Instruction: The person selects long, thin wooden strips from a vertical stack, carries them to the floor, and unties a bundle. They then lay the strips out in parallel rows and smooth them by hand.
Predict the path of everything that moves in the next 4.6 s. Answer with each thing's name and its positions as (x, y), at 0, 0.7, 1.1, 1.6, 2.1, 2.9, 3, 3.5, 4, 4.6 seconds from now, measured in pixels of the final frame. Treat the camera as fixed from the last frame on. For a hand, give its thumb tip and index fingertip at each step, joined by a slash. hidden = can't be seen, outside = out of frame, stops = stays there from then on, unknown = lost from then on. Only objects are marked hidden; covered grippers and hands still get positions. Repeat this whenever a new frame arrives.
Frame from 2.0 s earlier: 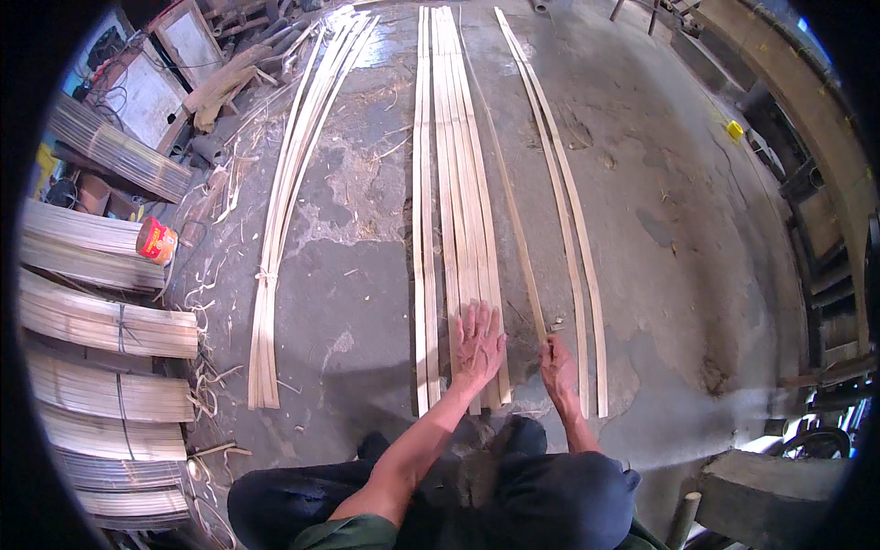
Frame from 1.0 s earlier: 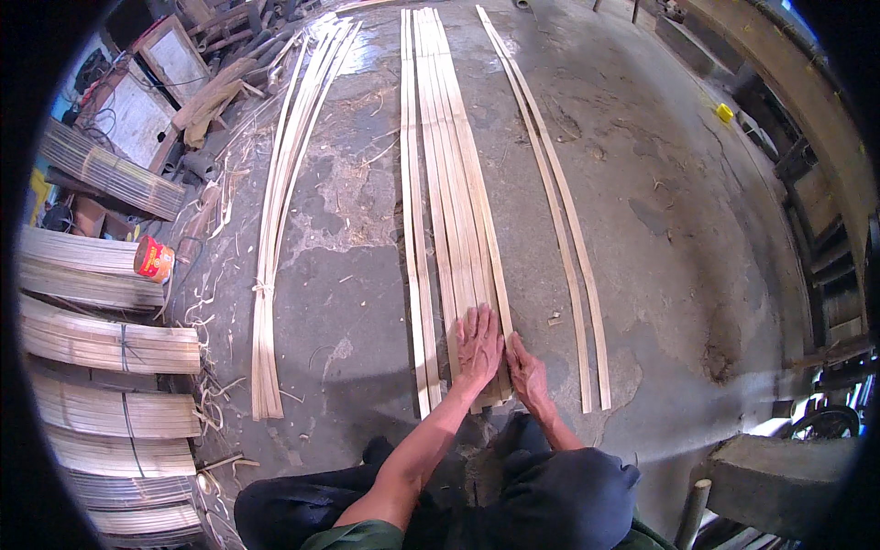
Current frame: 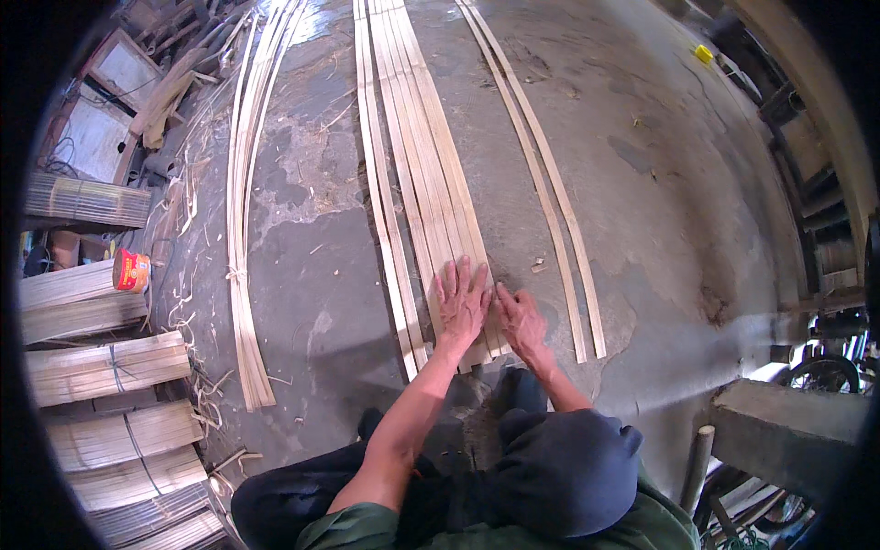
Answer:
long thin wooden strip: (458, 165) (444, 151) stops
long thin wooden strip: (535, 162) (513, 140) (470, 145) (470, 147) (404, 150) (384, 160) (389, 158) (381, 162) (361, 163) (378, 162)
long thin wooden strip: (385, 177) (385, 177) (385, 177) (385, 177) (385, 177) (385, 177) (385, 177) (372, 167) (356, 167) (350, 169)
left hand: (488, 293)/(485, 267) (494, 297)/(486, 268) (497, 297)/(489, 268) (491, 293)/(486, 268) (447, 267)/(436, 249) (432, 276)/(418, 261) (436, 276)/(424, 259) (425, 271)/(417, 261) (413, 259)/(417, 266) (412, 270)/(391, 257)
right hand: (504, 307)/(509, 284) (563, 307)/(566, 301) (518, 299)/(524, 281) (503, 305)/(508, 284) (481, 313)/(483, 286) (447, 315)/(453, 289) (450, 314)/(454, 290) (440, 314)/(443, 286) (433, 316)/(437, 288) (435, 321)/(436, 297)

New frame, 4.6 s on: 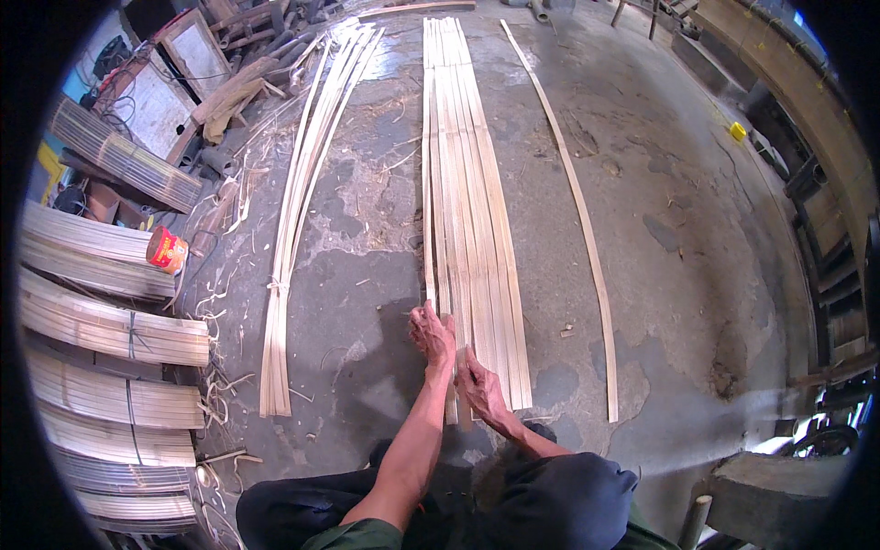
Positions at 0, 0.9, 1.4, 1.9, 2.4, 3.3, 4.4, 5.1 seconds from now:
long thin wooden strip: (451, 217) (428, 221) (434, 217) (450, 218) (444, 219) (483, 218) (503, 219) (491, 216)
long thin wooden strip: (428, 217) (385, 219) (398, 221) stops
left hand: (448, 318)/(431, 304) (400, 308)/(394, 308) (434, 318)/(424, 309) (449, 301)/(449, 302) (454, 304)/(453, 311) (502, 309)/(498, 303) (515, 355)/(513, 327) (499, 341)/(493, 315)
right hand: (465, 369)/(468, 347) (449, 382)/(450, 360) (448, 372)/(453, 348) (460, 363)/(457, 361) (451, 367)/(452, 362) (507, 373)/(514, 352) (521, 365)/(533, 345) (505, 367)/(516, 344)

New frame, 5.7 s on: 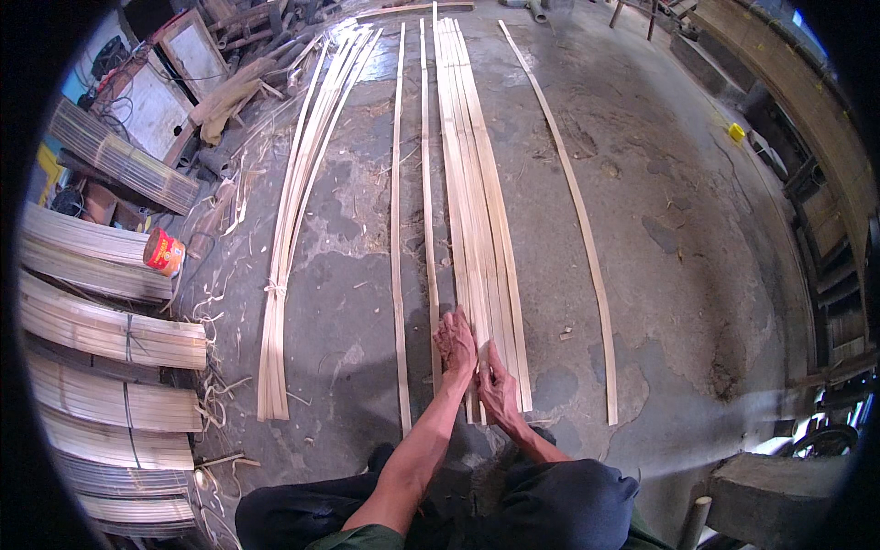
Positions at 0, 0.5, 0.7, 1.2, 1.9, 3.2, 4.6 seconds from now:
long thin wooden strip: (465, 217) (468, 216) (469, 216) (459, 217) (456, 218) (451, 224) (447, 221)
left hand: (471, 322)/(459, 305) (463, 313)/(454, 301) (465, 315)/(447, 303) (451, 306)/(443, 301) (458, 305)/(459, 307) (458, 311)/(447, 296) (467, 310)/(449, 290)
right hand: (485, 365)/(496, 340) (478, 363)/(488, 339) (477, 366)/(487, 339) (463, 369)/(474, 346) (465, 365)/(476, 343) (454, 389)/(469, 354) (610, 377)/(621, 361)

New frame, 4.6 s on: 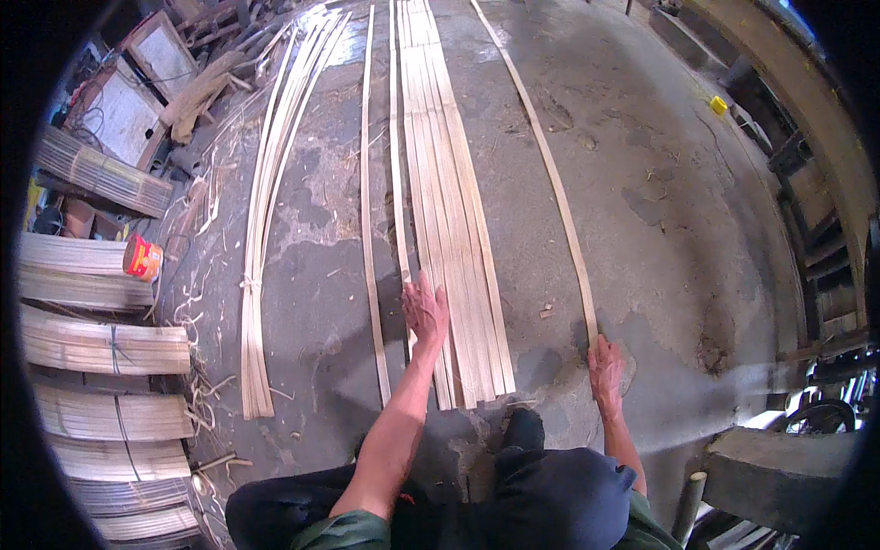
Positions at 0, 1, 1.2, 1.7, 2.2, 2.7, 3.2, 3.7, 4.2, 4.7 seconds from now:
long thin wooden strip: (564, 203) (487, 196) (488, 199) (487, 191) (440, 195) (422, 197) (413, 200) (419, 201) (417, 200) (412, 202)
left hand: (444, 292)/(424, 273) (501, 332)/(496, 303) (500, 332)/(496, 304) (497, 317)/(488, 295) (444, 309)/(428, 290) (423, 278)/(421, 273) (415, 293)/(404, 281) (422, 297)/(412, 284) (421, 295)/(413, 286) (413, 302)/(402, 290)
right hand: (594, 354)/(604, 337) (510, 332)/(518, 314) (510, 333)/(520, 315) (512, 346)/(526, 323) (454, 338)/(466, 319) (445, 342)/(453, 316) (419, 359)/(421, 327) (424, 359)/(428, 327) (427, 360)/(438, 328) (427, 361)/(437, 330)

